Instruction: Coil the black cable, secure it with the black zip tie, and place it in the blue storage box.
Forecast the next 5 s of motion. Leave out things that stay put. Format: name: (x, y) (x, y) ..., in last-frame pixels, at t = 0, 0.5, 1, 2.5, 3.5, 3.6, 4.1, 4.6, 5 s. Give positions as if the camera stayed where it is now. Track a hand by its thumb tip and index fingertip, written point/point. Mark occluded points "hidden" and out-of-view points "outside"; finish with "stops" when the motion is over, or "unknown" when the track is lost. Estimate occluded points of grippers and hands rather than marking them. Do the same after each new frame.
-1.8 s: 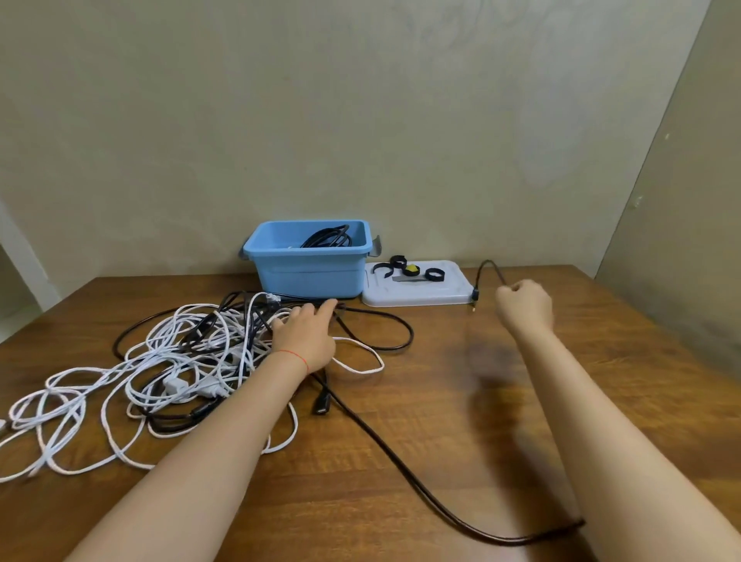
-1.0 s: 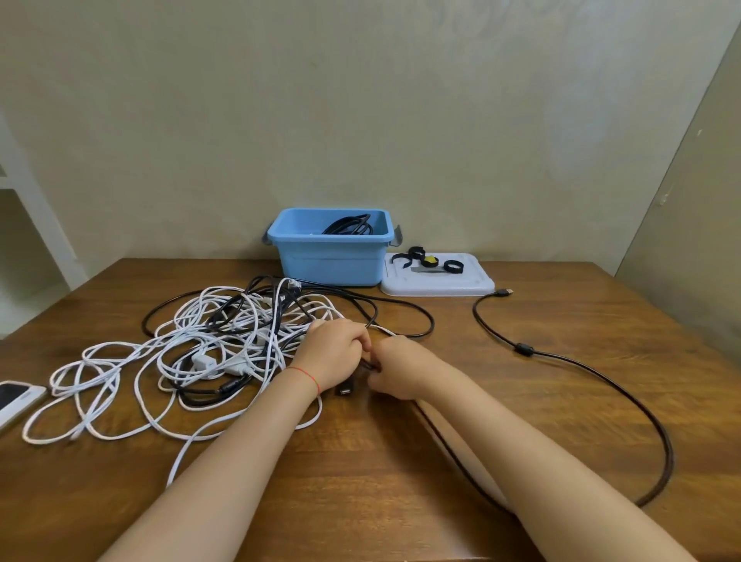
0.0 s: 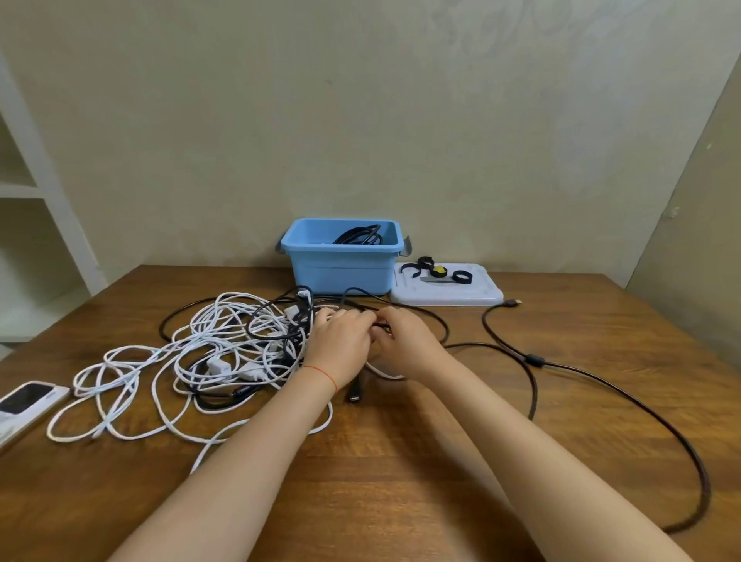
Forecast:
long black cable: (533, 400) (458, 280) (496, 345) (495, 350) (501, 357) (460, 349) (513, 370) (520, 375) (532, 380)
left hand: (367, 322)/(373, 321) (312, 297)/(326, 282) (326, 261)/(341, 240) (295, 304)/(303, 296) (270, 298)/(285, 301) (244, 289)/(263, 291) (301, 296)/(306, 295) (288, 321)/(285, 273) (391, 334)/(408, 305)
right hand: (369, 326)/(368, 322) (485, 274)/(474, 287) (391, 333)/(395, 314) (393, 308)/(390, 305) (398, 304)/(396, 310) (450, 278)/(444, 288) (504, 311)/(491, 298) (393, 333)/(388, 333) (396, 314)/(385, 313)

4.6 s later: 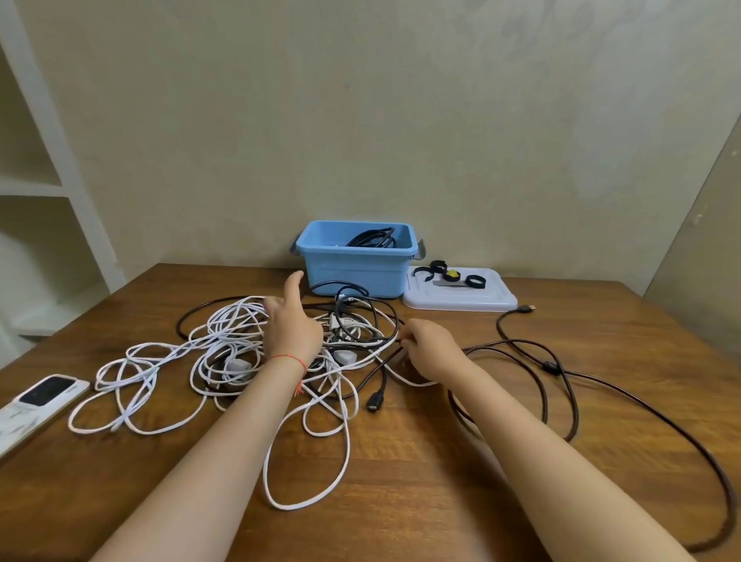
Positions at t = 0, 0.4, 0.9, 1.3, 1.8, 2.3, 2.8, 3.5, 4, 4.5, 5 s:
long black cable: (535, 382) (548, 388) (545, 407) (572, 392) (588, 391) (580, 385) (586, 388) (588, 385) (601, 393) (584, 395) (584, 398)
left hand: (302, 322)/(300, 274) (404, 337)/(422, 309) (359, 306)/(359, 303) (370, 316)/(369, 318) (365, 314)/(358, 315) (368, 319)/(364, 320) (366, 313)/(359, 314) (364, 316)/(360, 309) (444, 300)/(448, 313) (425, 294)/(447, 301) (421, 312)/(426, 305)
right hand: (405, 336)/(401, 336) (410, 318)/(399, 316) (565, 324)/(564, 318) (389, 325)/(382, 320) (552, 317)/(553, 309) (390, 326)/(384, 321) (518, 319)/(518, 305) (505, 308)/(494, 305) (512, 264)/(496, 263) (431, 348)/(419, 344) (474, 341)/(473, 335)

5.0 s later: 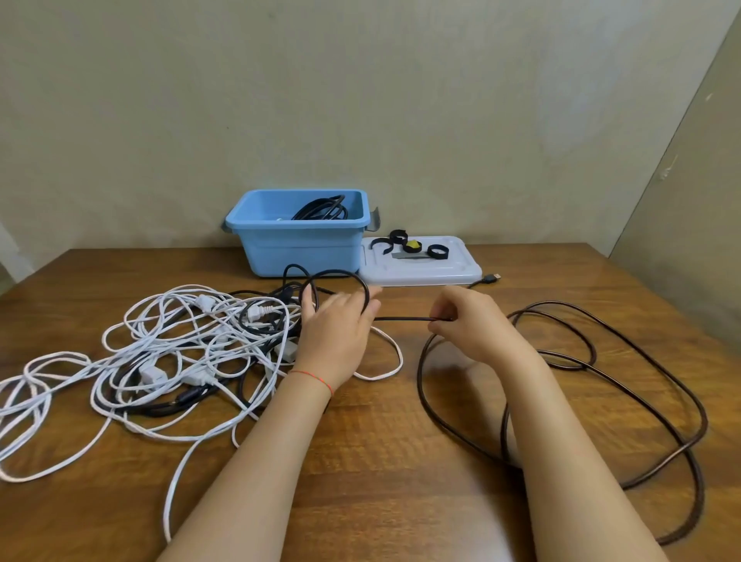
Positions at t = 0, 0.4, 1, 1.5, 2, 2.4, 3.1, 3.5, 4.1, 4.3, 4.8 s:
long black cable: (550, 382) (555, 389) (536, 385) (540, 377) (525, 383) (512, 382) (507, 378) (499, 376) (488, 375) (478, 366) (486, 359)
left hand: (369, 295)/(377, 285) (392, 289)/(383, 334) (363, 279)/(371, 299) (306, 281)/(321, 285) (334, 282)/(353, 276) (348, 300)/(340, 326) (385, 297)/(388, 307) (371, 301)/(365, 315) (387, 284)/(372, 315) (344, 266)/(339, 292) (379, 249)/(361, 282)
right hand: (432, 323)/(431, 317) (415, 320)/(409, 323) (408, 281)/(429, 300) (458, 285)/(476, 309) (464, 297)/(457, 290) (517, 287)/(520, 294) (384, 331)/(369, 328) (390, 329)/(401, 324) (412, 308)/(416, 318) (458, 315)/(455, 320) (456, 285)/(443, 257)

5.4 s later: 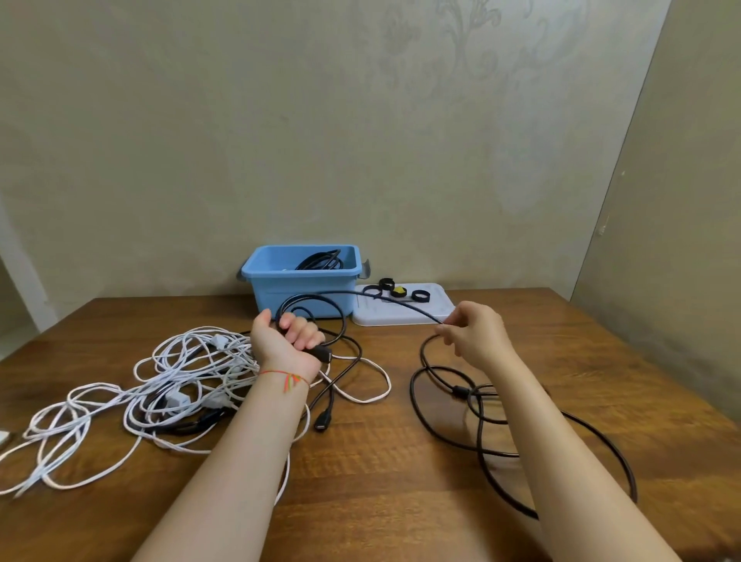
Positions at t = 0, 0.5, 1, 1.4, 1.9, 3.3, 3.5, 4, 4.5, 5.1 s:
long black cable: (440, 377) (439, 379) (437, 379) (428, 374) (401, 364) (412, 359) (406, 347) (396, 343) (386, 336) (393, 355)
left hand: (276, 307)/(286, 323) (373, 300)/(376, 324) (396, 322)/(368, 350) (370, 299)/(352, 333) (365, 310)/(383, 327) (363, 309)/(352, 337) (380, 311)/(361, 334) (391, 321)/(369, 351) (344, 293)/(359, 328) (367, 305)/(372, 339)
right hand: (440, 324)/(448, 328) (377, 332)/(383, 351) (399, 330)/(404, 329) (389, 312)/(387, 315) (392, 293)/(408, 326) (428, 335)/(424, 342) (422, 317)/(412, 329) (390, 325)/(398, 323) (387, 311)/(391, 328) (399, 308)/(389, 319)

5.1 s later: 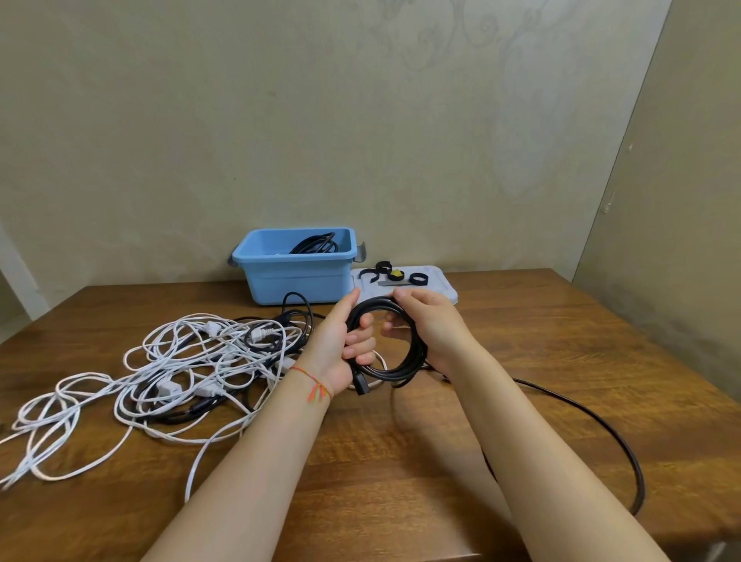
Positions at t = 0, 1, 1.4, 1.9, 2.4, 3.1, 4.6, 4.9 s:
long black cable: (388, 341) (372, 327) (371, 329) (377, 332) (370, 328) (372, 325) (377, 331) (392, 359)
left hand: (361, 289)/(365, 325) (336, 286)/(339, 313) (336, 291)/(346, 311) (345, 290)/(353, 317) (350, 289)/(361, 309) (352, 280)/(355, 305) (396, 313)/(389, 333) (398, 312)/(395, 347)
right hand: (394, 291)/(384, 304) (401, 305)/(393, 316) (406, 308)/(401, 311) (410, 305)/(407, 308) (397, 324)/(394, 306) (399, 325)/(394, 319) (378, 357)/(403, 358) (409, 333)/(415, 327)

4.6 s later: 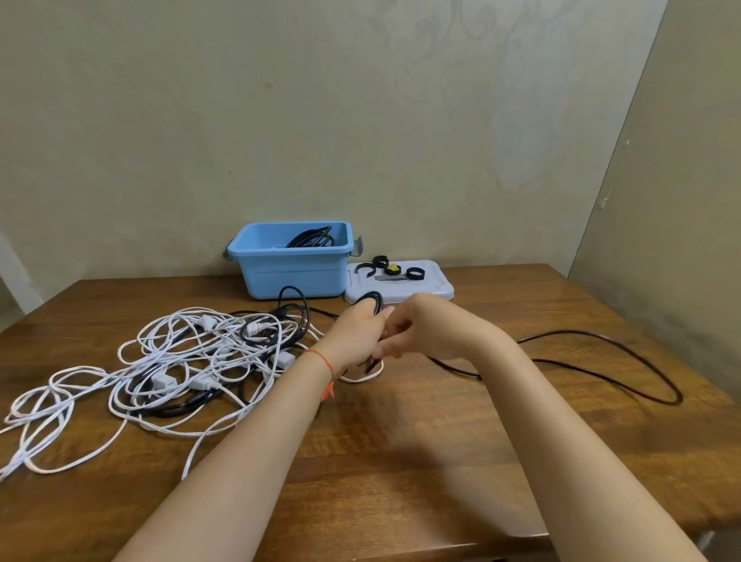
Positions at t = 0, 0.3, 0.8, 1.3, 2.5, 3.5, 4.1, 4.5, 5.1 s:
long black cable: (373, 324) (388, 352) (388, 339) (345, 324) (350, 306) (363, 335) (335, 302) (335, 296) (345, 321)
left hand: (392, 306)/(385, 326) (394, 305)/(391, 340) (378, 283)/(369, 320) (300, 291)/(318, 313) (313, 270)/(317, 298) (372, 292)/(364, 325) (304, 269)/(297, 296) (356, 272)/(360, 291) (355, 287)/(358, 300)
right hand: (373, 350)/(398, 351) (405, 326)/(411, 320) (388, 280)/(411, 317) (403, 317)/(407, 340) (410, 293)/(429, 330) (376, 309)/(384, 306) (391, 292)/(391, 321) (384, 363)/(362, 359) (381, 351)/(375, 350)

